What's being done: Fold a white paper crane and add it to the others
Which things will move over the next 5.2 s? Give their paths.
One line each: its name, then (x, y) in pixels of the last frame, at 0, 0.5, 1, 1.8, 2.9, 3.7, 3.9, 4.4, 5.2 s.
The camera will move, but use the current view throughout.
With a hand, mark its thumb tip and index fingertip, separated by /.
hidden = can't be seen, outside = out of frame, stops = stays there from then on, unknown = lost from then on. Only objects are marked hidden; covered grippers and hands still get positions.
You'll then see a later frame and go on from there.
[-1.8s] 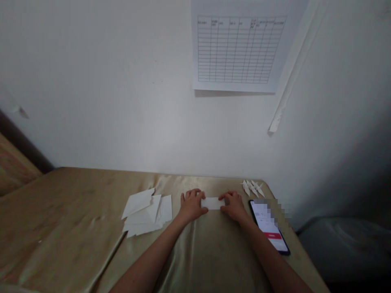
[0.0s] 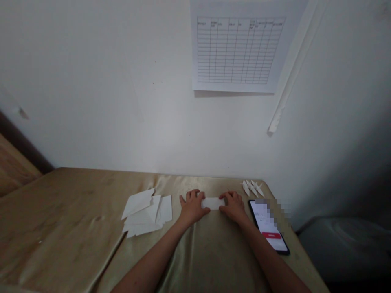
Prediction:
white origami paper sheet: (212, 203) (211, 204) (211, 203) (212, 203) (212, 204) (212, 212) stops
left hand: (207, 210)/(204, 199) (200, 212)/(203, 199) (201, 210)/(203, 198) (201, 210)/(204, 196) (205, 201)/(206, 201) (207, 218)/(213, 206) (206, 217)/(211, 206) (208, 218)/(215, 211) (208, 222)/(212, 209)
right hand: (223, 208)/(221, 199) (228, 209)/(221, 198) (224, 206)/(222, 199) (223, 209)/(222, 198) (226, 207)/(222, 205) (220, 218)/(216, 211) (220, 214)/(216, 208) (226, 204)/(222, 194) (223, 207)/(215, 201)

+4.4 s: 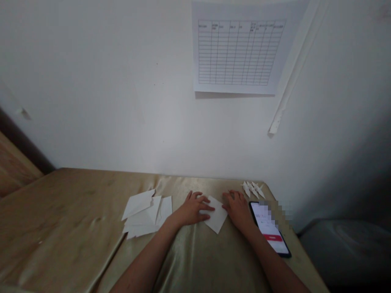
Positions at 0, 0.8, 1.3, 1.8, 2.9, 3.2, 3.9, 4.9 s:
white origami paper sheet: (215, 214) (214, 213) (214, 213) (214, 206) stops
left hand: (209, 220)/(215, 212) (208, 224)/(213, 210) (209, 234)/(212, 216) (207, 214)/(208, 210) (208, 210)/(210, 207) stops
right hand: (226, 205)/(223, 195) (224, 208)/(216, 202) (222, 209)/(218, 210) (235, 214)/(221, 206) (223, 204)/(222, 204) stops

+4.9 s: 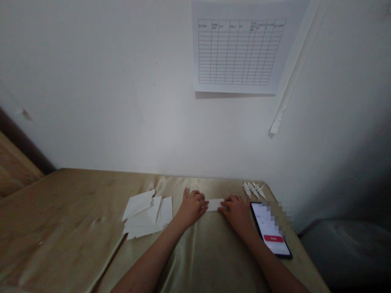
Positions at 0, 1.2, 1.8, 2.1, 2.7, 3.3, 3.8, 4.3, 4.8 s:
right hand: (221, 206)/(220, 205) (221, 206)/(221, 205) (217, 208)/(222, 204) (218, 209)/(222, 201) (226, 210)/(222, 201) (222, 210)/(222, 201) (217, 210)/(221, 199) (224, 210)/(222, 198) (229, 210)/(221, 199)

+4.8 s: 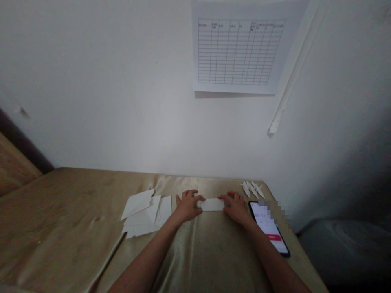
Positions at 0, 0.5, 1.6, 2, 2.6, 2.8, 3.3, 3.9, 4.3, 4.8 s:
left hand: (200, 212)/(204, 201) (211, 211)/(205, 197) (202, 213)/(201, 196) (199, 213)/(202, 197) (205, 215)/(207, 201) (206, 213)/(207, 201) (206, 207)/(206, 202) (204, 211)/(205, 203) (205, 212)/(206, 201) (209, 215)/(206, 201)
right hand: (228, 210)/(221, 198) (218, 210)/(220, 198) (228, 210)/(226, 195) (229, 209)/(225, 194) (221, 212)/(216, 203) (220, 212)/(216, 204) (218, 215)/(215, 207) (222, 209)/(215, 209) (222, 208)/(217, 208) (221, 205)/(219, 206)

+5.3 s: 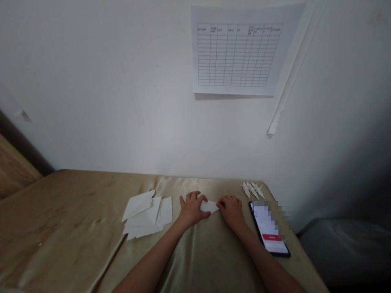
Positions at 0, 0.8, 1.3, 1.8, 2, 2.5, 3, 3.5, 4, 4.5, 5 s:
right hand: (219, 204)/(219, 206) (219, 203)/(219, 204) (218, 202)/(219, 203) (218, 202)/(219, 203) (219, 202)/(219, 203) (218, 201)/(219, 201) (216, 208)/(220, 201) (222, 204)/(222, 201) (227, 200)/(223, 200) (226, 200)/(224, 200) (221, 205)/(222, 201)

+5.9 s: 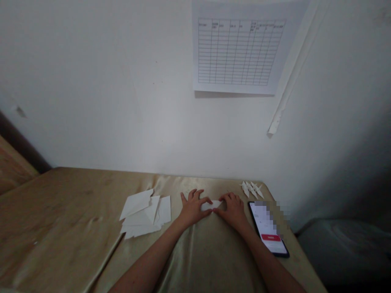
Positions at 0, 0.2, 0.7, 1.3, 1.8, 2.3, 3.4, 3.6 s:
right hand: (216, 209)/(220, 201) (217, 207)/(220, 201) (224, 200)/(222, 199) (225, 200)/(224, 200) (218, 208)/(221, 200) (217, 209)/(221, 200) (223, 204)/(220, 200) (219, 205)/(215, 203)

